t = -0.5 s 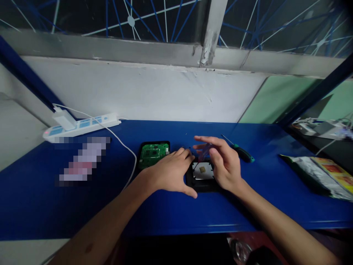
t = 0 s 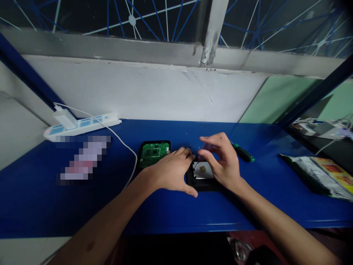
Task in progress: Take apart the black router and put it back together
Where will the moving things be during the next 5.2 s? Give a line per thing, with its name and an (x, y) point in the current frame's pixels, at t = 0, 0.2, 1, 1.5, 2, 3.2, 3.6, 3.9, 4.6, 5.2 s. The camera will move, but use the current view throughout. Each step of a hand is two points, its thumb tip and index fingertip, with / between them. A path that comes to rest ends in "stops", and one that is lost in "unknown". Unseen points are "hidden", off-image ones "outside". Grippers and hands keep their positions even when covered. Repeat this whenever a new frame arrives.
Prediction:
small screwdriver with clear and red handle: (202, 154) (203, 153) (202, 155) (202, 153) (203, 151) (217, 137) (227, 136) (225, 134) hidden hidden
left hand: (197, 199)/(197, 161) (197, 199)/(195, 163) (197, 199)/(197, 161) (197, 198)/(196, 163) (198, 199)/(196, 162) (208, 173)/(205, 151) (205, 166)/(203, 149) (204, 174)/(198, 154) (201, 200)/(199, 158) (202, 195)/(200, 159)
right hand: (201, 152)/(200, 139) (209, 149)/(204, 135) (203, 151)/(201, 140) (208, 149)/(202, 138) (211, 146)/(209, 132) (224, 131)/(225, 126) (232, 127)/(233, 122) (219, 133)/(216, 131) (211, 143)/(213, 138) (204, 183)/(203, 160)

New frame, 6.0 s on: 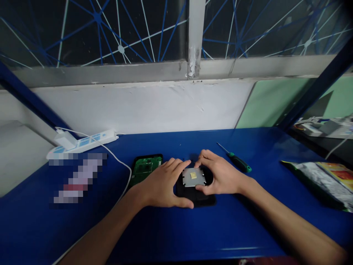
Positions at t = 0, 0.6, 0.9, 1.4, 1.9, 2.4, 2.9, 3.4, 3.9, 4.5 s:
silver metal plate with yellow pad: (194, 177) (192, 172) (190, 168) (188, 165) (188, 164) (188, 169) (187, 169) (196, 177) (187, 168) (187, 164)
left hand: (194, 211)/(193, 164) (188, 183)/(188, 162) (187, 177)/(186, 159) (185, 174)/(184, 156) (184, 173)/(183, 156) (186, 174)/(187, 158) (192, 181)/(189, 158) (198, 193)/(196, 162) (189, 180)/(186, 157) (183, 173)/(182, 157)
right hand: (198, 189)/(196, 171) (194, 184)/(194, 163) (195, 181)/(194, 156) (194, 176)/(193, 155) (194, 176)/(193, 155) (191, 185)/(191, 160) (190, 192)/(189, 155) (188, 191)/(189, 169) (191, 179)/(190, 158) (194, 174)/(192, 154)

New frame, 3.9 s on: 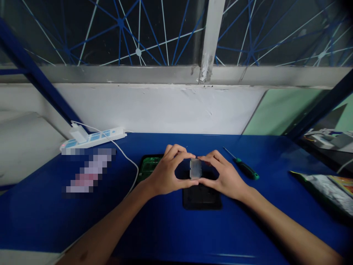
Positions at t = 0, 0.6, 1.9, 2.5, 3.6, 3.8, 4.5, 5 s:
silver metal plate with yellow pad: (195, 169) (195, 166) (196, 174) (197, 170) (195, 167) (195, 166) (195, 169) (202, 183)
left hand: (197, 182)/(195, 159) (189, 174)/(190, 158) (194, 180)/(194, 164) (203, 186)/(197, 161) (193, 178)/(192, 159) (191, 176)/(191, 158) (191, 178)/(193, 162) (199, 196)/(198, 176)
right hand: (199, 181)/(198, 160) (201, 176)/(200, 156) (197, 187)/(198, 164) (195, 196)/(194, 161) (201, 179)/(200, 159) (202, 178)/(200, 157) (203, 181)/(199, 159) (212, 158)/(208, 153)

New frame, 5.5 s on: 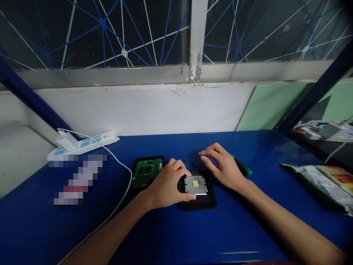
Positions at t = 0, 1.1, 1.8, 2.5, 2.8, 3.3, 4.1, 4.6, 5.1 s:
small screwdriver with clear and red handle: hidden hidden (210, 149) (208, 151) (210, 149) (226, 154) (217, 161) stops
left hand: (193, 200)/(192, 181) (191, 191)/(190, 176) (193, 216)/(191, 184) (191, 222)/(191, 183) (195, 221)/(192, 183) (200, 211)/(191, 183) (197, 207)/(191, 183) stops
right hand: (204, 158)/(199, 155) (209, 159)/(208, 154) (216, 144)/(220, 138) (212, 147)/(216, 141) (217, 143)/(222, 138) (232, 145)/(237, 139) (222, 155)/(226, 146) (223, 157)/(226, 147) (222, 159)/(225, 148)

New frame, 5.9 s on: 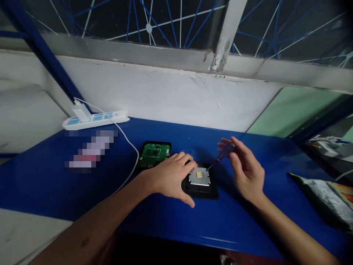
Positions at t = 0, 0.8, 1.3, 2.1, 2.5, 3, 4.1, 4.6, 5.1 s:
right hand: (231, 156)/(231, 139) (227, 157)/(228, 141) (229, 156)/(230, 138) (228, 156)/(230, 139) (226, 158)/(227, 142) (226, 157)/(229, 142) (231, 157)/(231, 136) (227, 158)/(227, 142) (222, 159)/(225, 144)

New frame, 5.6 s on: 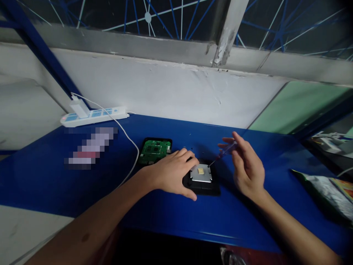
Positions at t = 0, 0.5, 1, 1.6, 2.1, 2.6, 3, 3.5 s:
small screwdriver with clear and red handle: (224, 152) (224, 152) (223, 153) (223, 154) (223, 152) (223, 152) (219, 146) (213, 147)
right hand: (233, 153)/(233, 134) (233, 154)/(232, 136) (225, 156)/(229, 139) (225, 155)/(230, 139) (226, 154)/(230, 136) (224, 153)/(228, 136) (225, 149)/(231, 140) (218, 149)/(224, 143)

